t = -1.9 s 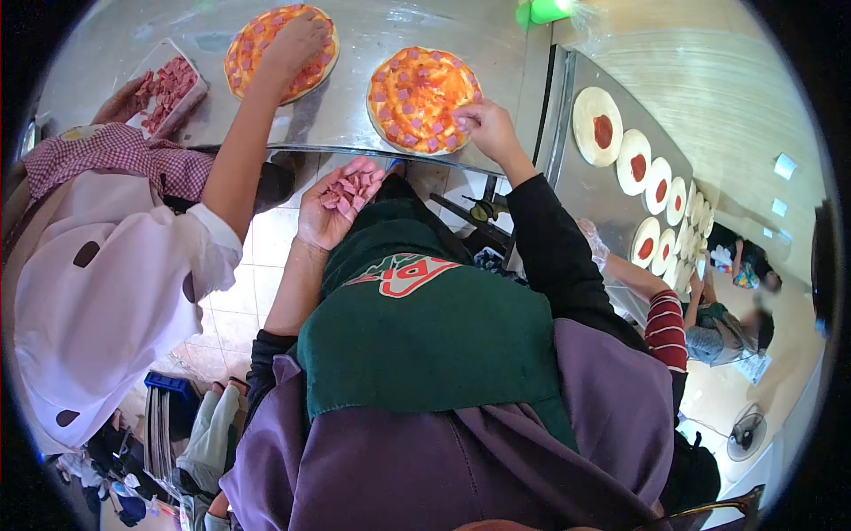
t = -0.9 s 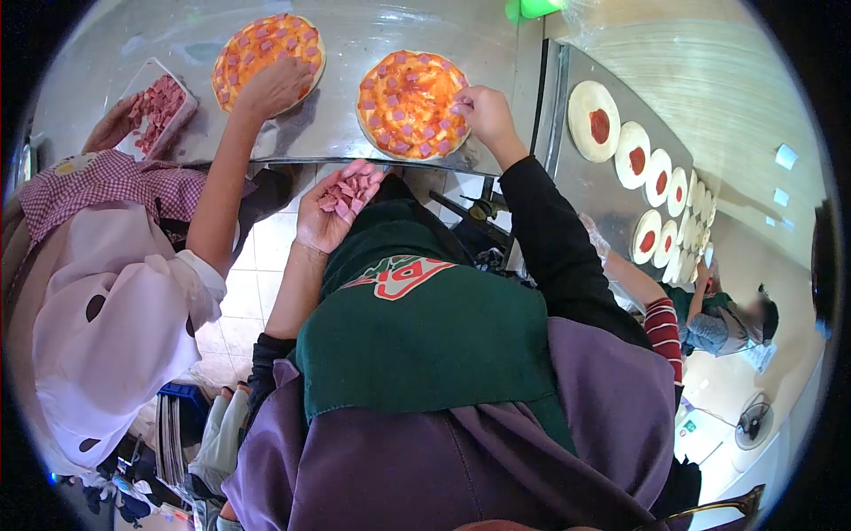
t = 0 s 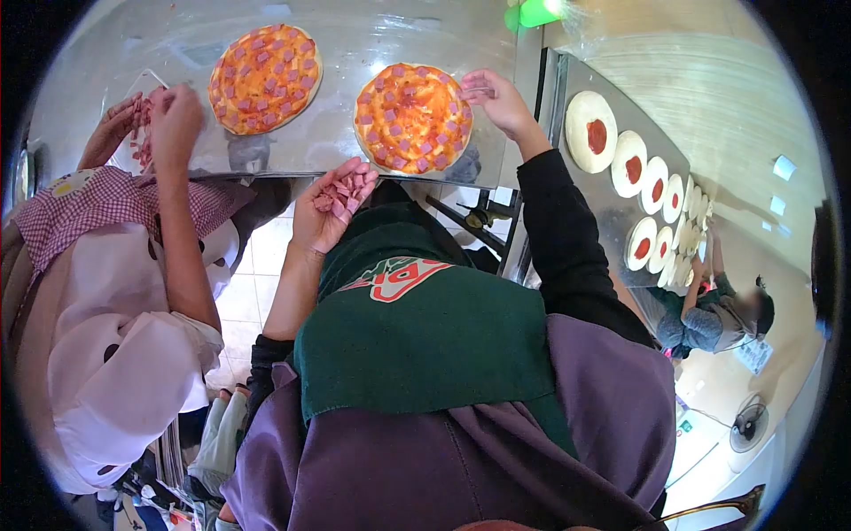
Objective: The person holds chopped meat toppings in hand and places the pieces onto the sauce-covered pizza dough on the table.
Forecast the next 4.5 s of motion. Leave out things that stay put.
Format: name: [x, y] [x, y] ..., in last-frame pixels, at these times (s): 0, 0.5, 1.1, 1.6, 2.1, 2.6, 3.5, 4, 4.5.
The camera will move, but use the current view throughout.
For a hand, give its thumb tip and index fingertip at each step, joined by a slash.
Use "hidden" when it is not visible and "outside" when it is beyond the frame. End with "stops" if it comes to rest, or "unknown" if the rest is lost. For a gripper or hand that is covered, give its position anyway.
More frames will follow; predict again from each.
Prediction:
handful of chopped pink ham: [340, 194] [350, 177] [374, 144] [375, 144] [363, 140] [336, 163] [328, 180] stops
left hand: [330, 171]/[358, 161] [336, 153]/[365, 144] [355, 121]/[389, 112] [360, 119]/[393, 109] [350, 119]/[384, 105] [320, 142]/[352, 124] [313, 162]/[343, 142] stops
right hand: [468, 94]/[464, 81] [452, 96]/[454, 90] [436, 95]/[434, 86] [402, 136]/[401, 122] [428, 100]/[422, 94] [446, 88]/[443, 82] [440, 93]/[434, 87] [433, 94]/[430, 86] [447, 105]/[442, 102]

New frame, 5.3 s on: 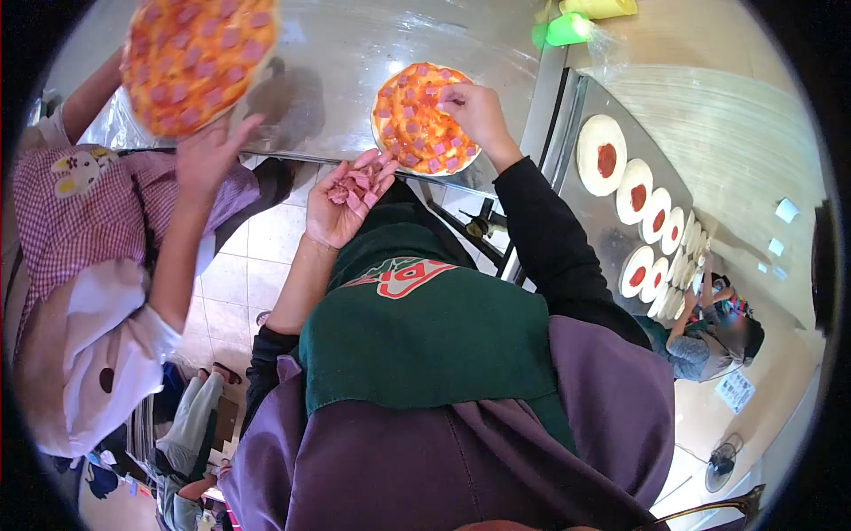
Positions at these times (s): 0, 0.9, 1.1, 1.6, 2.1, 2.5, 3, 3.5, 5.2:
handful of chopped pink ham: [355, 186] [354, 160] [358, 147] [385, 111] [378, 88] [354, 87] [350, 101] [305, 101] hidden
left hand: [344, 162]/[378, 152] [343, 135]/[380, 125] [347, 122]/[381, 111] [371, 84]/[409, 78] [369, 60]/[409, 56] [353, 59]/[392, 57] [352, 72]/[390, 74] [298, 74]/[339, 70] unknown
right hand: [443, 105]/[442, 99] [447, 98]/[440, 92] [447, 105]/[441, 97] [446, 92]/[447, 84] [405, 102]/[409, 90] [385, 99]/[395, 91] [418, 107]/[417, 97] [442, 123]/[448, 117] [473, 135]/[475, 128]

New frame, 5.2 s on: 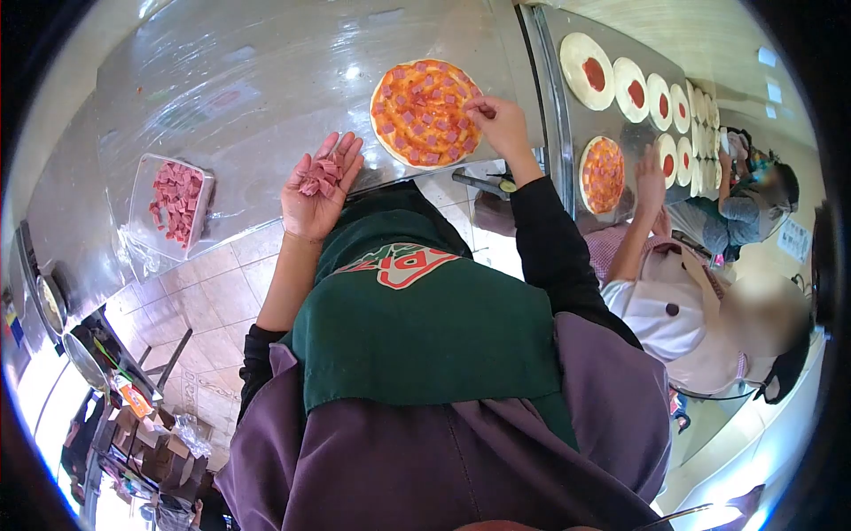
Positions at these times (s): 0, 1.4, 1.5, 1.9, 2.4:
right hand: [472, 112]/[470, 105] [441, 107]/[445, 103] [440, 107]/[445, 102] [460, 107]/[464, 102] [467, 104]/[471, 98]

